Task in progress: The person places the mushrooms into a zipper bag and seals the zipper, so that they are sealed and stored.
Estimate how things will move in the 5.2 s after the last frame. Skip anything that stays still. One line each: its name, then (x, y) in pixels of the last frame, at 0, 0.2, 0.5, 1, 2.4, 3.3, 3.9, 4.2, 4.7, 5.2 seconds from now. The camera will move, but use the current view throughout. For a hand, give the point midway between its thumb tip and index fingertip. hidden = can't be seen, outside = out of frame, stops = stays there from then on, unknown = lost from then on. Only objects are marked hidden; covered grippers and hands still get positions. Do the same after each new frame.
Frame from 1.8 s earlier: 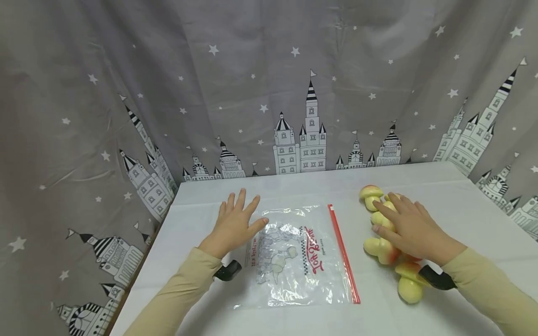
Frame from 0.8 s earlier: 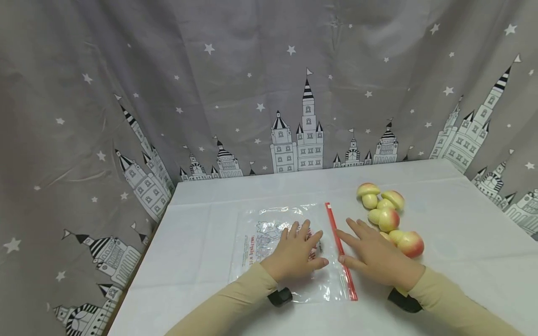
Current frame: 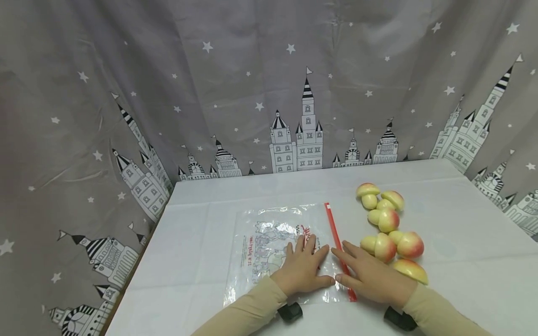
left hand: (321, 262) (320, 262) (320, 262) (319, 258) (313, 261) (310, 259) (311, 260) (311, 257) stops

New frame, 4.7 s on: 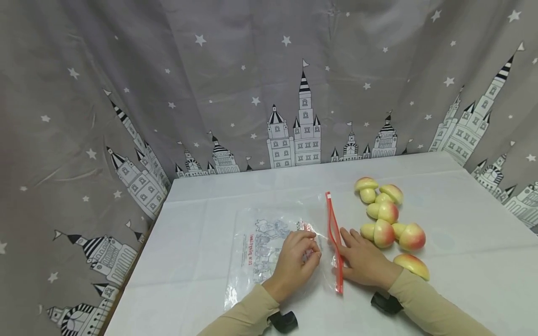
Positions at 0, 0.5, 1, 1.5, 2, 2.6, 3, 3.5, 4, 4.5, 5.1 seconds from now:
clear zipper bag with red seal: (285, 250) (284, 250) (286, 250) (286, 251) (286, 251) (281, 247) (278, 242) stops
left hand: (307, 253) (307, 251) (310, 255) (310, 252) (310, 253) (305, 246) (302, 240) (298, 239) stops
right hand: (323, 255) (317, 250) (312, 256) (312, 264) (312, 263) (308, 256) (305, 250) stops

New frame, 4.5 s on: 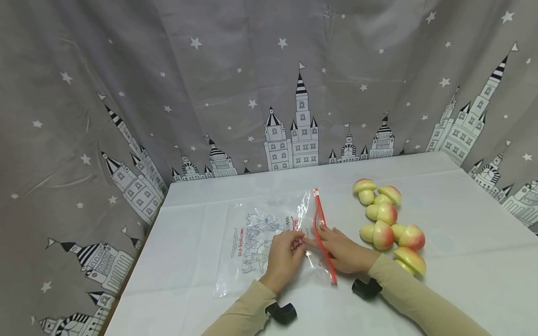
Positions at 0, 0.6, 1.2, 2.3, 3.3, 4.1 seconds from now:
right hand: (302, 250) (302, 250) (302, 247) (313, 239) (360, 232) (360, 242)

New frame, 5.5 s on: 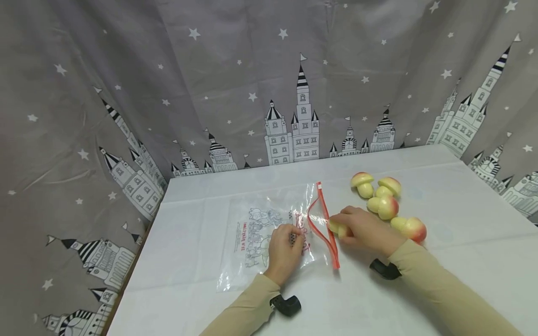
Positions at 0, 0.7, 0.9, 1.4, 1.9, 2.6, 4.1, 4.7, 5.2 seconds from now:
yellow toy mushroom with reddish cap: (344, 228) (328, 224) (323, 223) (318, 220) (315, 219) (312, 220) (292, 212) stops
right hand: (327, 230) (311, 225) (308, 222) (303, 217) (305, 217) (307, 219) (289, 211) (288, 210) (287, 214)

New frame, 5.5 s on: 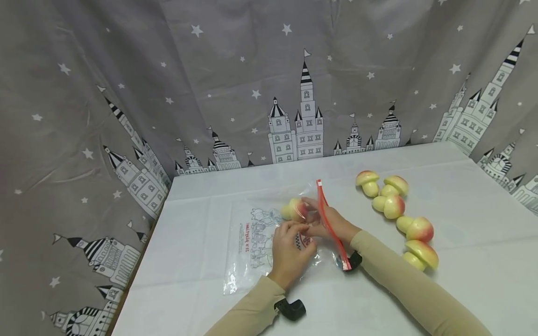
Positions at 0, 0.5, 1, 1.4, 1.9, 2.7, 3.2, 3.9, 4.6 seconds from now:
yellow toy mushroom with reddish cap: (419, 256) (419, 256) (419, 256) (419, 256) (419, 256) (415, 259) (407, 256) (372, 230) (356, 222)
right hand: (292, 215) (295, 214) (301, 214) (341, 206) (404, 225) (405, 249) (398, 245) (363, 220) (348, 213)

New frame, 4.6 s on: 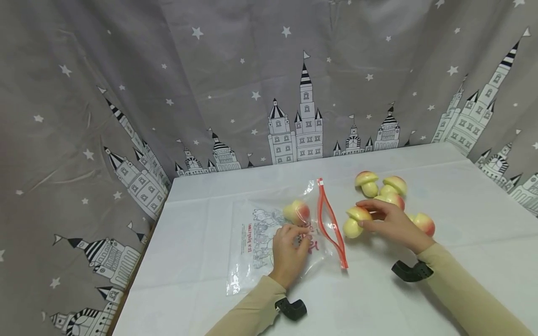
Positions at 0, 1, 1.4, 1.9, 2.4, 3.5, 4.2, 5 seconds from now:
yellow toy mushroom with reddish cap: (356, 222) (335, 217) (331, 216) (324, 217) (319, 220) (308, 219) (301, 218) (296, 217)
right hand: (348, 213) (326, 209) (322, 209) (314, 209) (312, 213) (305, 214) (300, 212) (293, 209)

